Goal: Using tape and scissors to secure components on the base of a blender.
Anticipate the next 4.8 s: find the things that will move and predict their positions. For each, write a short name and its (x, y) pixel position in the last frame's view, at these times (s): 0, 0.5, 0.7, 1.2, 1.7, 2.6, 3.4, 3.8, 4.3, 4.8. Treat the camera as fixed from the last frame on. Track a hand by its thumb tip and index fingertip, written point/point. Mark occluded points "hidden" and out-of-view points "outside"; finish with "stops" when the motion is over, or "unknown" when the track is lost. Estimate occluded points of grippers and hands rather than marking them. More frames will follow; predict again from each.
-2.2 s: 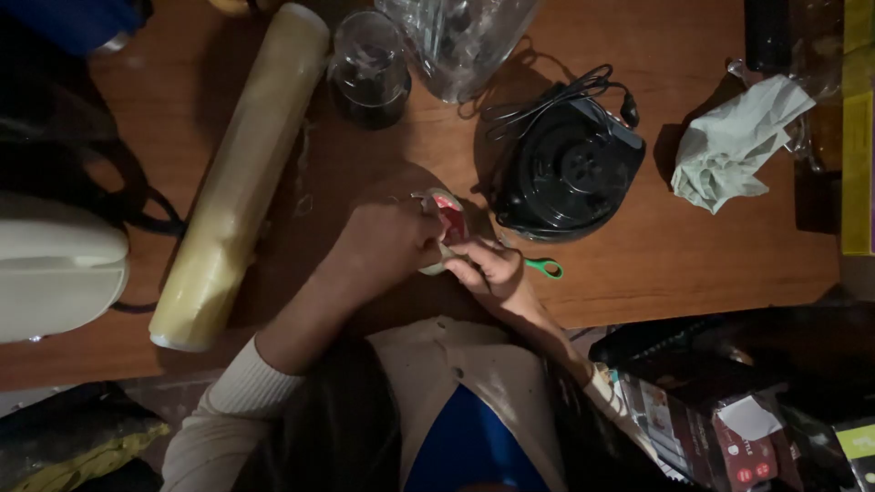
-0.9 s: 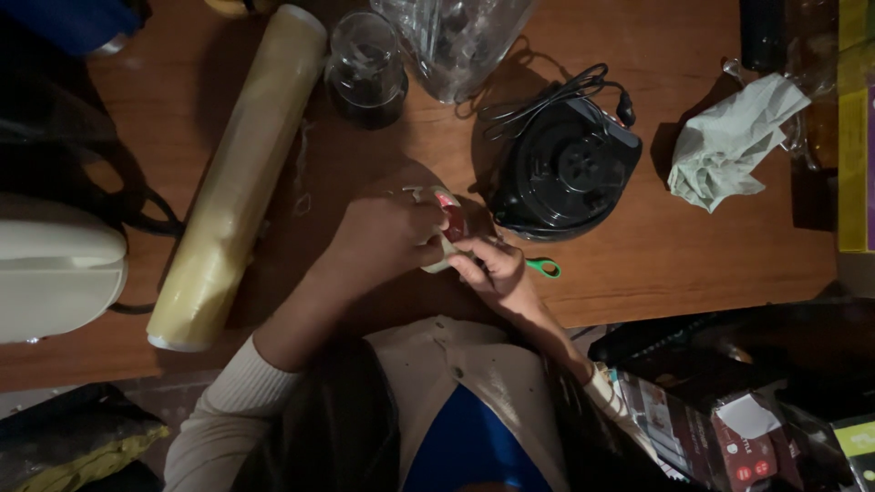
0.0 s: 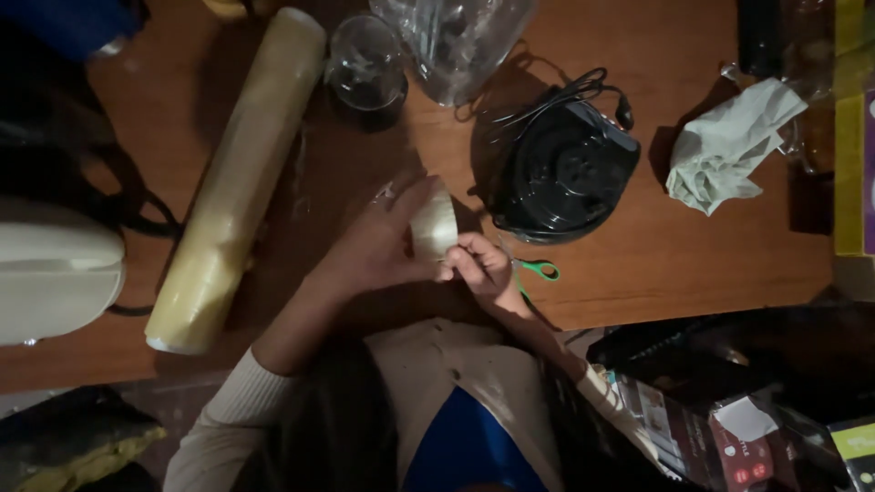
roll of clear tape: (435, 228) (433, 234) (431, 235) (430, 238) (427, 241) (433, 247) (442, 252) (448, 263) (446, 263) (448, 239)
left hand: (446, 277)/(435, 178) (437, 286)/(437, 201) (438, 287)/(438, 202) (433, 283)/(432, 199) (432, 285)/(432, 205) (435, 293)/(431, 213) (441, 288)/(439, 208) (436, 303)/(446, 219) (447, 250)/(430, 173) (439, 209)/(422, 160)
right hand: (454, 252)/(445, 249) (455, 248)/(452, 237) (457, 245)/(451, 245) (442, 242)/(455, 245) (444, 239)/(453, 236) (453, 230)/(463, 223) (488, 196)/(487, 205) (490, 199)/(488, 205) (467, 225)/(472, 223) (433, 269)/(482, 195)

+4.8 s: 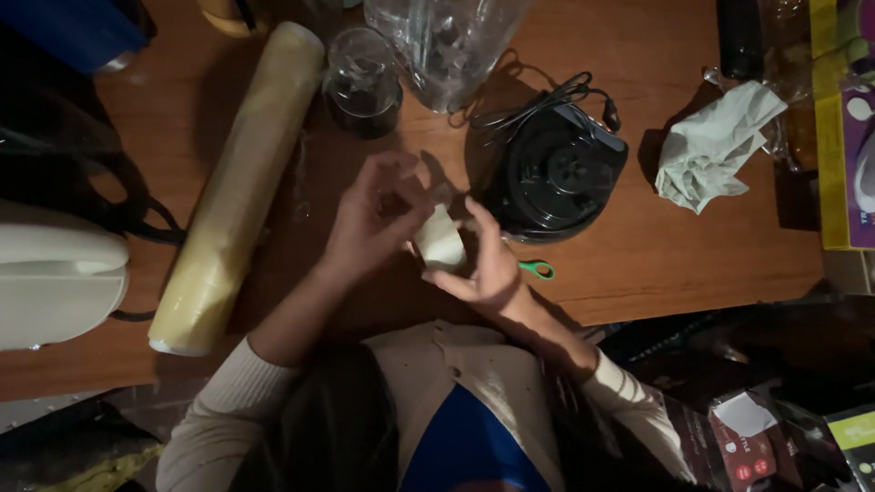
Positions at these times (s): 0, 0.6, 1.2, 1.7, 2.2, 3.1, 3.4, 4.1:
roll of clear tape: (442, 243) (423, 246) (428, 244) (432, 249) (436, 250) (430, 255) (430, 256) (420, 255)
green-handled scissors: (530, 269) (530, 269) (530, 269) (509, 265) (515, 264) (498, 243) (474, 239) (472, 234)
left hand: (432, 213)/(414, 167) (417, 201)/(397, 144) (426, 202)/(408, 138) (433, 213)/(435, 183) (440, 215)/(442, 202) (438, 225)/(443, 219) stops
right hand: (428, 274)/(474, 200) (420, 289)/(444, 207) (423, 296)/(457, 210) (523, 298)/(526, 264) (533, 289)/(530, 249) (521, 288)/(534, 224) (510, 271)/(509, 222) (501, 259)/(494, 217)

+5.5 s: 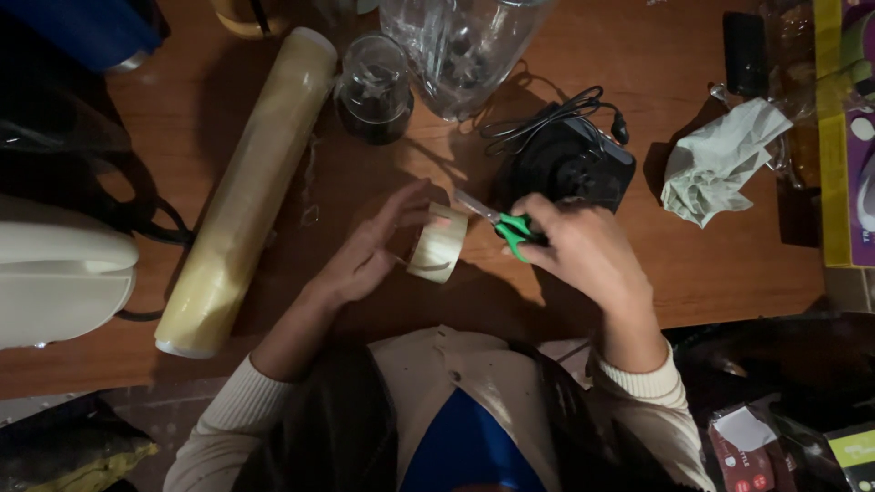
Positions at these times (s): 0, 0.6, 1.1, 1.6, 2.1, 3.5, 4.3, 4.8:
roll of clear tape: (437, 243) (440, 239) (438, 241) (436, 243) (432, 226) hidden (387, 190) (387, 190)
green-handled scissors: (500, 221) (495, 278) (501, 279) (509, 280) (518, 282) stops
strip of clear tape: (421, 265) (419, 258) (420, 258) (419, 263) hidden (490, 298) (664, 220) (691, 232)
left hand: (376, 261)/(425, 182) (372, 255)/(431, 181) (372, 261)/(429, 185) (379, 266)/(432, 185) (347, 273)/(423, 185) (494, 305)/(470, 182) (528, 149)/(537, 112) (533, 145)/(544, 110)
right hand: (522, 259)/(520, 216) (527, 308)/(516, 292) (460, 283)/(444, 263) (456, 280)/(451, 250) (431, 261)/(467, 195) (536, 264)/(485, 214) (648, 231)/(768, 229) (683, 246)/(797, 251)

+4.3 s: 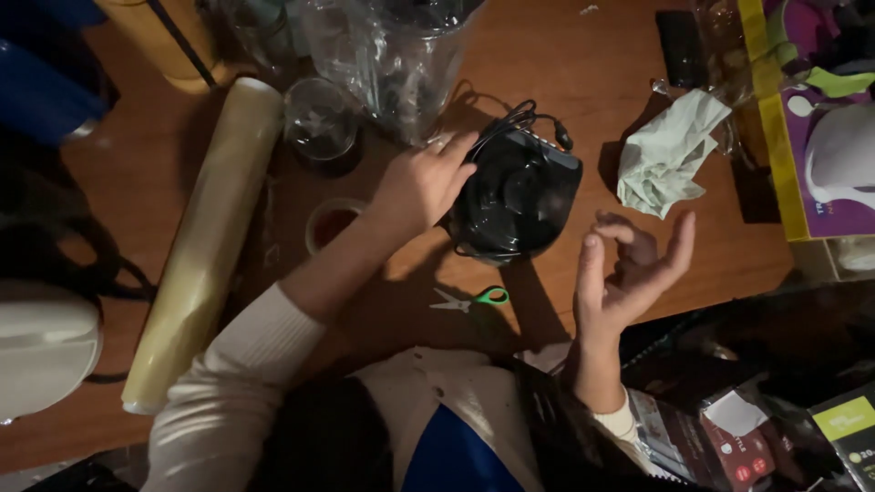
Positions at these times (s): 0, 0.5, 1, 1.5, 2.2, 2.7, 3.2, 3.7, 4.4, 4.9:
strip of clear tape: (602, 221) (630, 230) (631, 233) (627, 233) (623, 236) (621, 235) (615, 232) (548, 166) (480, 167) (471, 157)
bundled black power cord: (498, 131) (492, 132) (491, 142) (491, 137) (488, 138) (485, 138) (481, 140) (483, 145) (472, 149) (472, 147)
left hand: (471, 169)/(473, 134) (477, 164)/(483, 130) (479, 171)/(483, 153) (479, 177)/(500, 144) (482, 171)/(509, 150) (465, 164)/(501, 153) (477, 182)/(492, 159) (465, 192)/(473, 136) (464, 209)/(462, 199) (456, 208)/(455, 187)
right hand: (591, 233)/(693, 218) (627, 243)/(727, 236) (626, 249)/(729, 245) (619, 250)/(723, 241) (615, 252)/(718, 241) (613, 251)/(716, 238) (607, 248)/(705, 225) (580, 209)/(639, 145) (525, 198)/(522, 152) (528, 200)/(520, 158)

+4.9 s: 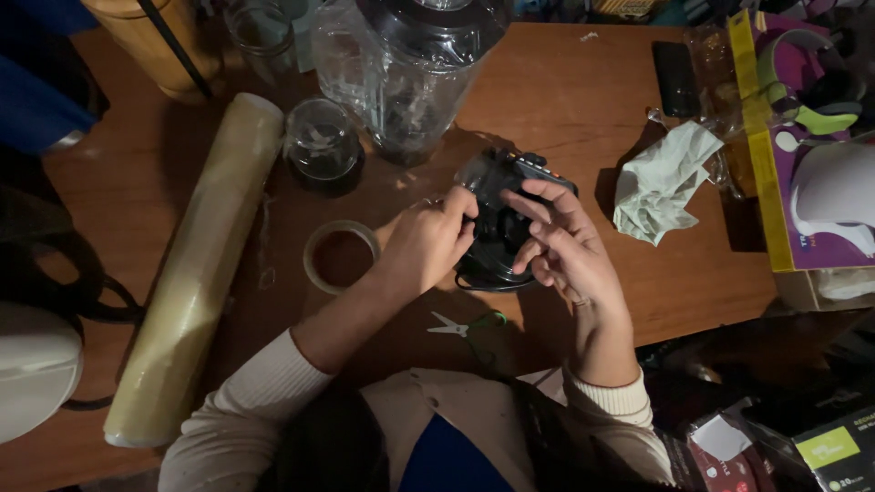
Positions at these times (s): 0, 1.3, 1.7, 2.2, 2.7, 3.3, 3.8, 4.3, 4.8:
strip of clear tape: (484, 180) (496, 192) stops
left hand: (466, 229)/(466, 209) (487, 215)/(475, 192) (495, 222)/(484, 180) (497, 222)/(483, 180) (494, 220)/(482, 180) (492, 218)/(484, 179) (488, 208)/(486, 179) (486, 213)/(484, 179) (480, 210)/(483, 180)
right hand: (541, 227)/(532, 184) (546, 230)/(533, 186) (544, 232)/(532, 187) (532, 236)/(538, 181) (535, 207)/(517, 161) (521, 236)/(518, 164) (531, 214)/(534, 147) (525, 225)/(529, 160) (513, 224)/(502, 162)

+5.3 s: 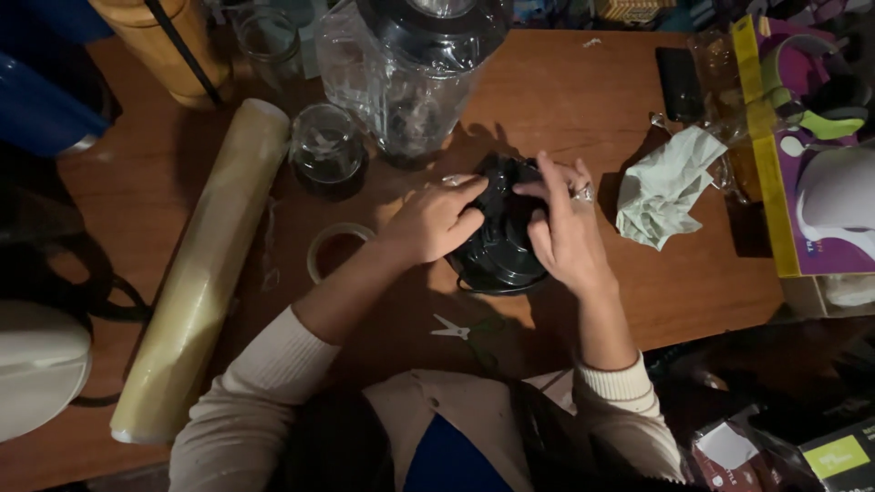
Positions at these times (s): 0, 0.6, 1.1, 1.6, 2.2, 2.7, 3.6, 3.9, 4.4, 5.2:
black blender base: (507, 225) (507, 225) (521, 219) (518, 223) (524, 231) (496, 221) (479, 213) stops
bundled black power cord: (492, 169) (505, 166) (494, 176) (494, 176) (523, 179) (531, 159) (535, 175) stops
left hand: (473, 209)/(490, 182) (503, 199)/(502, 159) (476, 278)/(468, 231) (497, 337)/(476, 256) (485, 289)/(464, 200) (426, 207)/(427, 184) (485, 311)/(477, 277) (458, 283)/(451, 265) (446, 261)/(431, 252) (463, 257)/(469, 248)
right hand: (539, 213)/(543, 149) (518, 227)/(532, 166) (531, 287)/(596, 183) (588, 213)/(579, 179) (567, 291)/(608, 259) (480, 343)/(490, 303) (502, 269)/(503, 265) (495, 266)/(489, 254) (490, 268)/(477, 249) (488, 270)/(474, 246)

